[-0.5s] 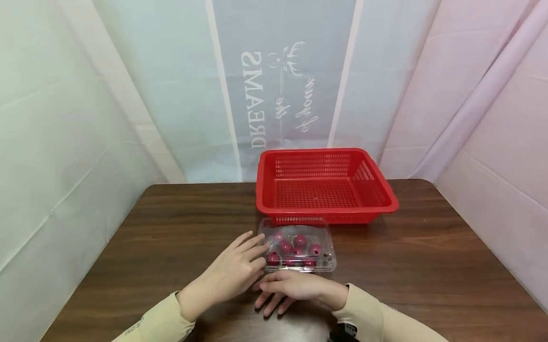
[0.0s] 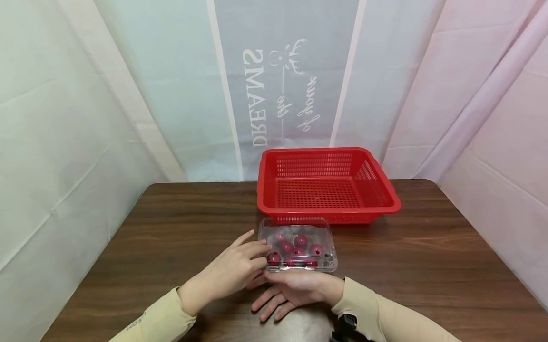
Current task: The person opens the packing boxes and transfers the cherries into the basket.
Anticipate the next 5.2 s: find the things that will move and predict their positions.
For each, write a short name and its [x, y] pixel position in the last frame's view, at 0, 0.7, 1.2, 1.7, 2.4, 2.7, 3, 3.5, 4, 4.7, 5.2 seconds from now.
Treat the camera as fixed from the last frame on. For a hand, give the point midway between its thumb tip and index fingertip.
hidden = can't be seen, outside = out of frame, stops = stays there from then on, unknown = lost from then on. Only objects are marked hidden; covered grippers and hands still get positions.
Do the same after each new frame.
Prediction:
left hand: [266, 273] [267, 271] [267, 267] [268, 265] [266, 267] [268, 267] [272, 269] [300, 268] [324, 269] [340, 269] [340, 267]
right hand: [258, 284] [262, 277] [263, 278] [261, 277] [262, 278] [262, 279] [266, 290] [289, 297] [321, 301] [340, 283] [345, 271]

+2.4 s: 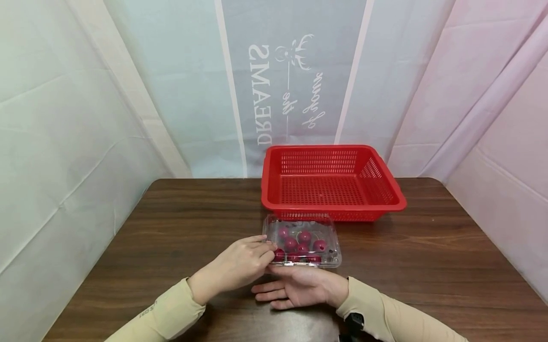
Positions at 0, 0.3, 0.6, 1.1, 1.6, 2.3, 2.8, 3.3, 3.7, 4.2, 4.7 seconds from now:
left hand: [270, 262] [272, 263] [276, 264] [304, 264] [327, 266] [344, 265] [344, 264] [345, 264] [352, 262] stops
right hand: [265, 274] [266, 274] [270, 285] [292, 293] [324, 297] [343, 280] [349, 268] stops

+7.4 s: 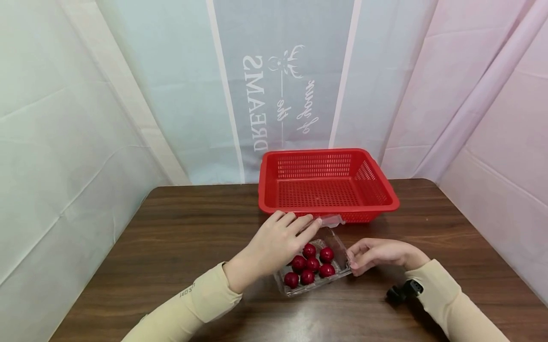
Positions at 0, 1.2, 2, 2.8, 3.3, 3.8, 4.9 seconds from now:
clear plastic clamshell box: [312, 256] [310, 262] [310, 263] [308, 264] [301, 264] [294, 264] [294, 263]
left hand: [319, 227] [309, 221] [292, 220] [272, 224] [257, 228] [243, 232] [235, 251]
right hand: [362, 269] [367, 262] [366, 252] [361, 248] [356, 244] [352, 242] [354, 240]

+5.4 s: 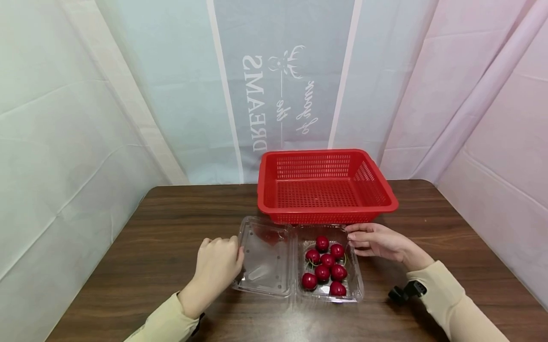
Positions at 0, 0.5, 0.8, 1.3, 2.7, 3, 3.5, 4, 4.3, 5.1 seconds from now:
left hand: [239, 252] [242, 254] [243, 255] [247, 260] [284, 240] [294, 241] [299, 243] [300, 246] stops
right hand: [354, 237] [354, 235] [354, 233] [354, 232] [361, 227] [361, 226] [358, 228] [348, 235] [339, 245] [327, 260]

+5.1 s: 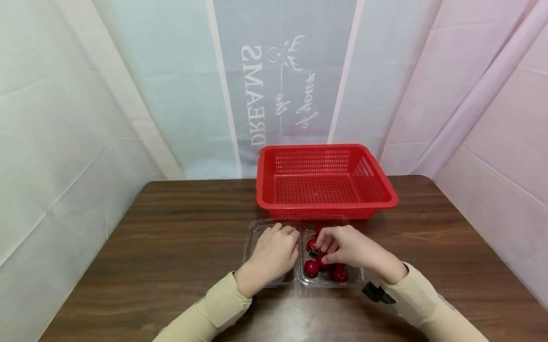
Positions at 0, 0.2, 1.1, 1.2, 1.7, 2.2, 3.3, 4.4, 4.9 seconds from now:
dark red cherry: [323, 261] [323, 261] [323, 261] [323, 261] [323, 261] [323, 260] [323, 259] [329, 251] [333, 239]
right hand: [326, 257] [328, 256] [332, 262] [330, 264] [327, 268] [326, 266] [325, 265] [331, 255] [336, 242]

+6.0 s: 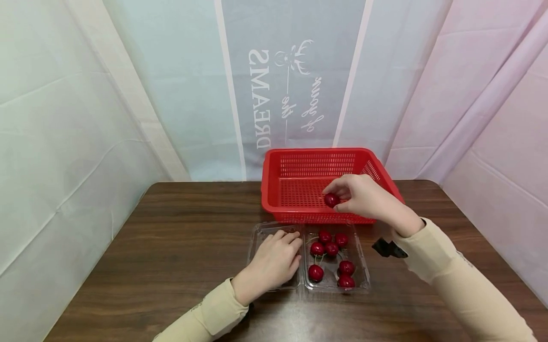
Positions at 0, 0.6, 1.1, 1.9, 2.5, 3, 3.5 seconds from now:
dark red cherry: [331, 199] [327, 188] [325, 184] [314, 181] [309, 179] [304, 177] [299, 174]
right hand: [335, 202] [331, 189] [328, 185] [316, 182] [312, 181] [306, 179] [302, 176]

